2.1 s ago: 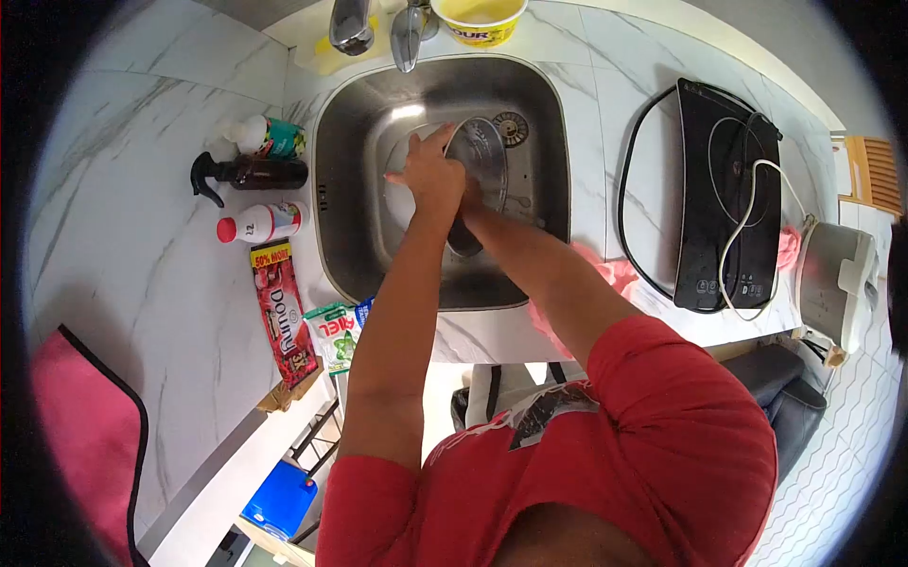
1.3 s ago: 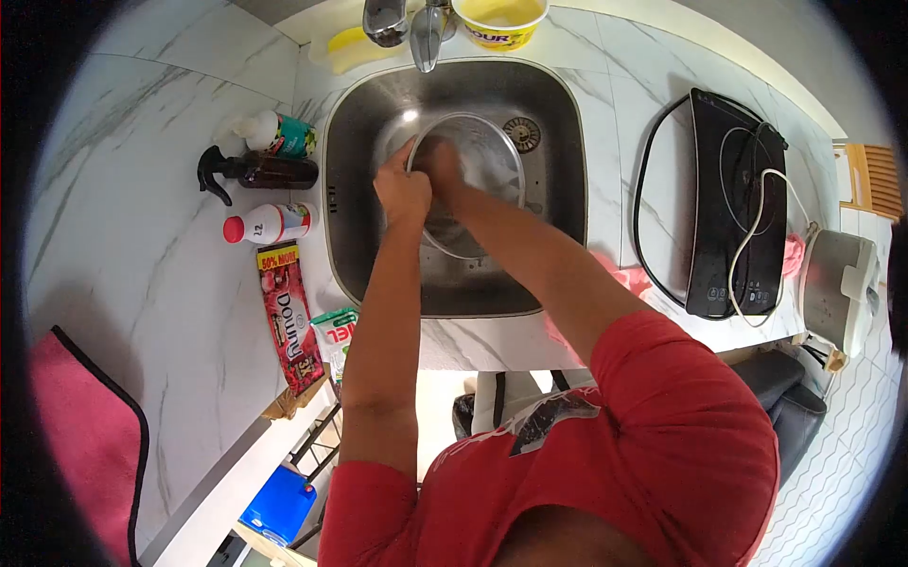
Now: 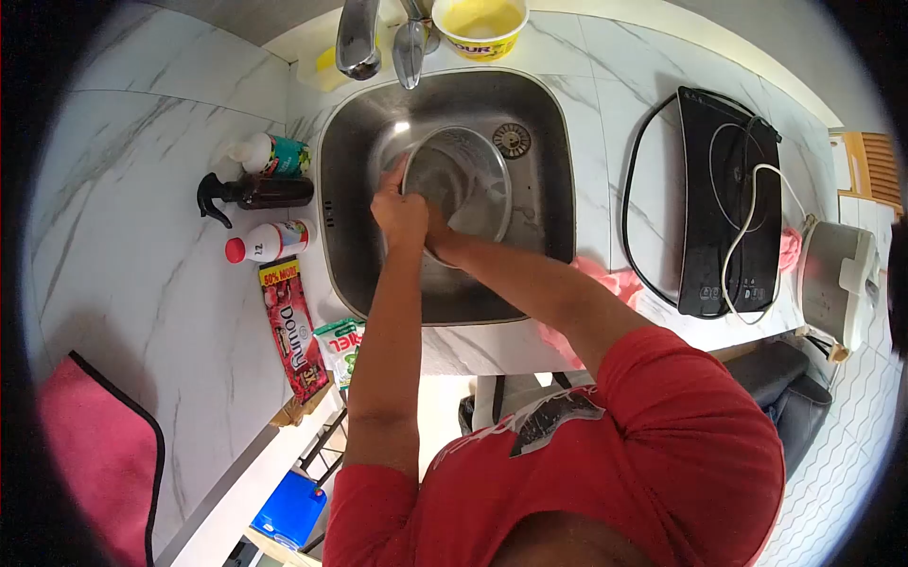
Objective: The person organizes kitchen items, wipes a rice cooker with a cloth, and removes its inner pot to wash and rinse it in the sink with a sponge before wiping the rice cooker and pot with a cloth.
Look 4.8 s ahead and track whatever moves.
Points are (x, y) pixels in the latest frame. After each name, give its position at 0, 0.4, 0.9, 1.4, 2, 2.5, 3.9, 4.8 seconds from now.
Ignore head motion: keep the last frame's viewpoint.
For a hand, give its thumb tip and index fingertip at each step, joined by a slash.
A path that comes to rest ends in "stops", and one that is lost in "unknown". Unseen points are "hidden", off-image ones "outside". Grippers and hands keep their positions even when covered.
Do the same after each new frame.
metal rice cooker inner pot: (451, 194) (451, 196) (468, 197) (450, 203) (439, 233) (445, 256) (460, 194) (466, 198)
yellow-green scrub sponge: hidden hidden (466, 137) (484, 212) (452, 130) (423, 156) (520, 239) (520, 239)
left hand: (405, 199)/(407, 155) (407, 195)/(409, 155) (425, 176)/(429, 142) (394, 191)/(391, 158) (377, 200)/(384, 155) (366, 231)/(366, 177) (405, 214)/(393, 197) (434, 124)/(439, 119)
right hand: (413, 209)/(413, 202) (430, 219)/(430, 218) (476, 169)/(475, 156) (485, 226)/(484, 213) (450, 142)/(448, 124) (429, 164)/(421, 144) (428, 126)/(408, 114) (404, 105)/(384, 94)

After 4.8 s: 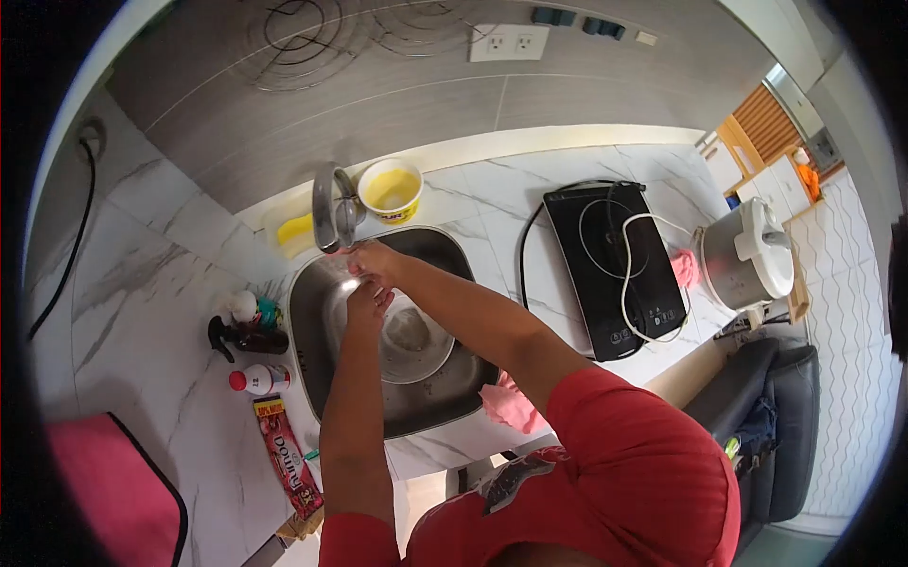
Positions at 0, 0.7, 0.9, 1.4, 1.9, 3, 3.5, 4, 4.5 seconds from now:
metal rice cooker inner pot: (409, 333) (409, 333) (409, 333) (409, 333) (409, 333) (378, 318) (383, 301) (387, 303) (374, 327)
left hand: (372, 280)/(375, 275) (378, 280)/(367, 267) (369, 270)/(375, 263) (365, 280)/(360, 262) (385, 279)/(383, 280) (376, 337)/(372, 302) (396, 318)/(385, 293) (361, 329)/(338, 299) (331, 346)/(330, 347)
right hand: (349, 267)/(333, 260) (366, 293)/(360, 299) (353, 303)/(350, 307) (339, 296)/(338, 308) (392, 279)/(393, 285) (383, 282)/(376, 291) (415, 282)/(404, 286) (387, 262)/(374, 264) (364, 286)/(373, 282)

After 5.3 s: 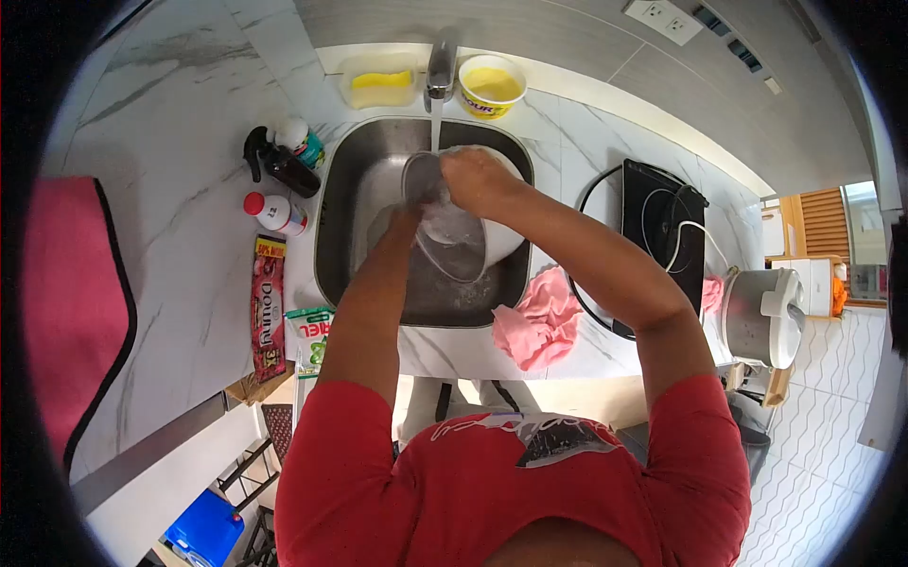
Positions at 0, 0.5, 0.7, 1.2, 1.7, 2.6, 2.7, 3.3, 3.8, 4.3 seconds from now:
metal rice cooker inner pot: (465, 213) (434, 206) (411, 212) (401, 197) (406, 222) (477, 216) (478, 209) (417, 218) (417, 202) (424, 199)
left hand: (427, 198)/(416, 207) (381, 190)/(392, 168) (371, 197)/(387, 160) (384, 226)/(388, 180) (360, 217)/(351, 199) (465, 164)/(469, 173) (464, 166)/(465, 173) (383, 189)/(390, 175) (375, 193)/(378, 158) (377, 196)/(377, 159)
right hand: (459, 184)/(458, 173) (480, 169)/(477, 159) (430, 204)/(426, 196) (369, 237)/(368, 223) (449, 280)/(452, 262) (420, 261)/(432, 221) (423, 257)/(437, 217) (468, 274)/(475, 257) (405, 232)/(403, 221) (413, 206)/(423, 205)

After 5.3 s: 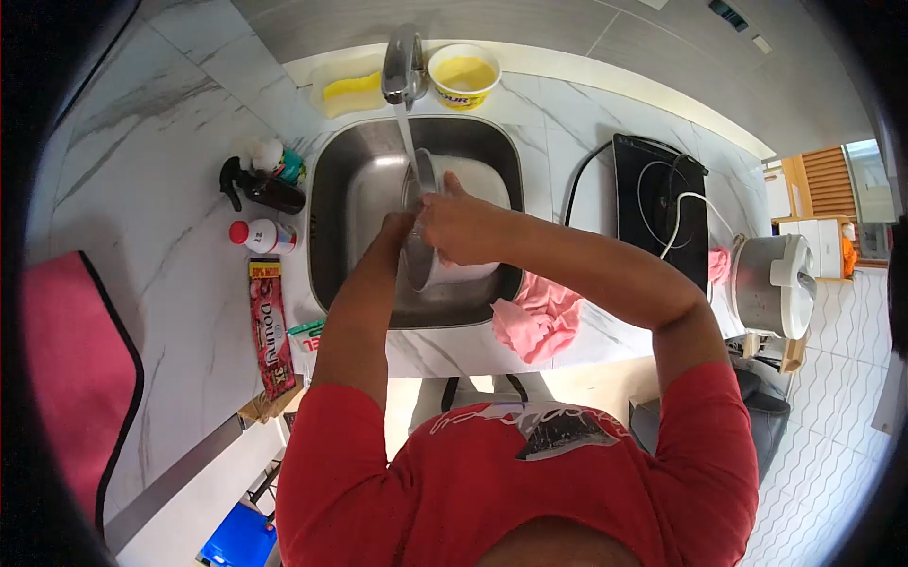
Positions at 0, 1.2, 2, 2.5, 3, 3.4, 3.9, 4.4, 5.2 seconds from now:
metal rice cooker inner pot: (454, 220) (387, 225) (382, 234) (397, 242) (450, 262) (454, 254) (458, 298) (429, 250) (453, 312)
large light pink cloth: (536, 319) (536, 319) (536, 319) (536, 319) (527, 270) (501, 215) (433, 247) (518, 205) (517, 221)
left hand: (424, 205)/(414, 214) (365, 285)/(371, 241) (351, 291)/(379, 262) (363, 266)/(394, 238) (413, 278)/(466, 268) (429, 237)/(418, 222) (394, 254)/(397, 222) (328, 271)/(345, 251) (387, 318)/(363, 272)
right hand: (446, 260)/(440, 241) (427, 242)/(421, 248) (397, 98)/(409, 125) (505, 219)/(521, 219) (528, 323)/(554, 273) (506, 258)/(512, 220) (432, 276)/(411, 208) (516, 192)/(473, 183) (522, 196)/(512, 185)

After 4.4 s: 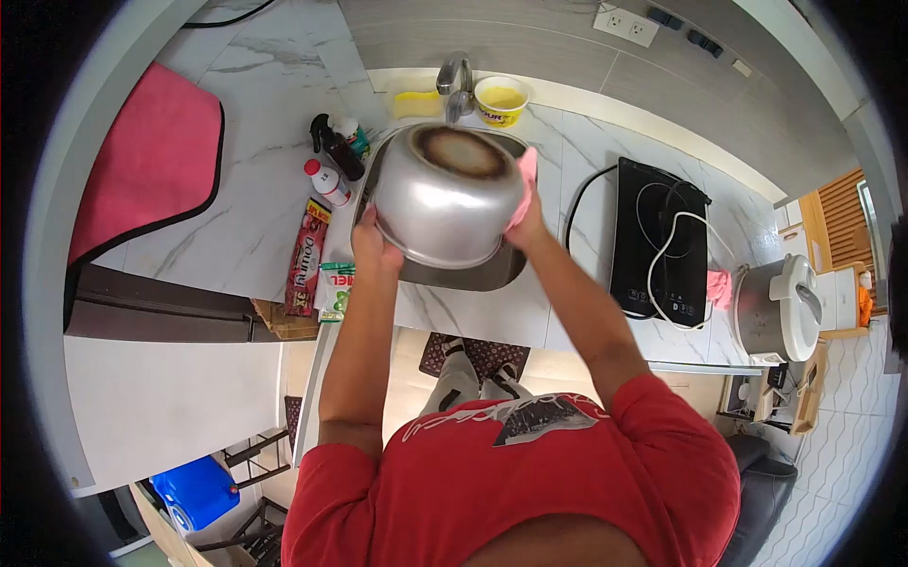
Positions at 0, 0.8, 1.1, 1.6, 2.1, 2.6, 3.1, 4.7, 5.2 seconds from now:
metal rice cooker inner pot: (448, 194) (450, 194) (525, 252) (554, 303) (553, 296) (542, 306) (536, 284) (760, 455) (748, 386)
large light pink cloth: (524, 186) (524, 203) (642, 216) (600, 311) (522, 245) (560, 365) (576, 307) (728, 398) (789, 436)
left hand: (372, 199)/(388, 191) (406, 196)/(399, 172) (546, 311)/(561, 275) (601, 308)/(594, 261) (478, 236)/(501, 240) (494, 274)/(512, 238) (488, 246)/(525, 200) (753, 411)/(787, 406) (729, 361)/(749, 322)
right hand: (521, 171)/(491, 164) (527, 179)/(522, 175) (649, 198)/(646, 181) (625, 290)/(595, 272) (545, 226)/(533, 225) (539, 347)/(542, 343) (542, 321)/(551, 284) (710, 406)/(724, 392) (781, 445)/(789, 429)

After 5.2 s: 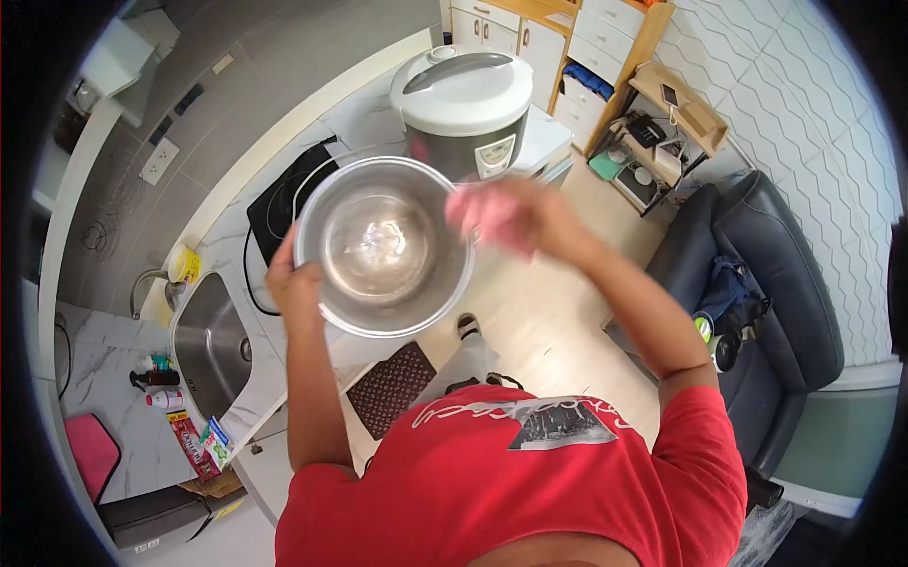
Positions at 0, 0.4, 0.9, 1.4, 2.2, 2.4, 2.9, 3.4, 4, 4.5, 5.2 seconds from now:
metal rice cooker inner pot: (383, 247) (324, 189) (320, 198) (330, 184) (323, 164) (314, 140) (462, 51) (484, 76) (478, 97) (455, 51) (402, 180)
large light pink cloth: (488, 215) (404, 115) (412, 49) (428, 75) (484, 25) hidden hidden hidden (659, 15) (572, 56) (459, 43)
white rice cooker lid: (461, 85) (461, 85) (461, 85) (462, 97) (481, 53) (540, 10) (565, 8) (564, 6) stops
left hand: (316, 269)/(300, 220) (267, 238)/(242, 206) (279, 256)/(241, 238) (297, 245)/(255, 233) (289, 222)/(247, 215) (278, 198)/(240, 192) (401, 78)/(372, 56) (423, 96)/(417, 67) (418, 90)/(415, 70) (382, 38)/(372, 25) (341, 180)/(328, 168)
right hand: (502, 234)/(471, 210) (396, 131)/(392, 114) (384, 38)/(404, 36) (431, 87)/(412, 71) (459, 21)/(453, 27) outside outside outside (651, 11)/(663, 4) (570, 59)/(572, 45) (451, 33)/(442, 30)

